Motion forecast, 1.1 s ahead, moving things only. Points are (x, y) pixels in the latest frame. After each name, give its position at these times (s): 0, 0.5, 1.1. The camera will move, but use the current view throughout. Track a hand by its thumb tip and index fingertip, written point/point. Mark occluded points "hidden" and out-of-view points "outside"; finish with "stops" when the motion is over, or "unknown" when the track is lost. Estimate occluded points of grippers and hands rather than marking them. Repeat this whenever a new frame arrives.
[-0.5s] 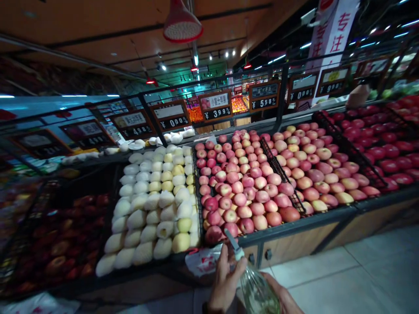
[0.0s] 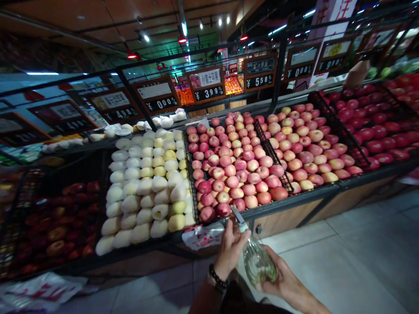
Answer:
clear green spray bottle: (257, 259) (286, 264) (303, 254)
left hand: (250, 231)/(242, 218) (277, 239)/(266, 222) (299, 231)/(287, 217)
right hand: (259, 287)/(254, 252) (290, 291)/(283, 251) (308, 274)/(295, 243)

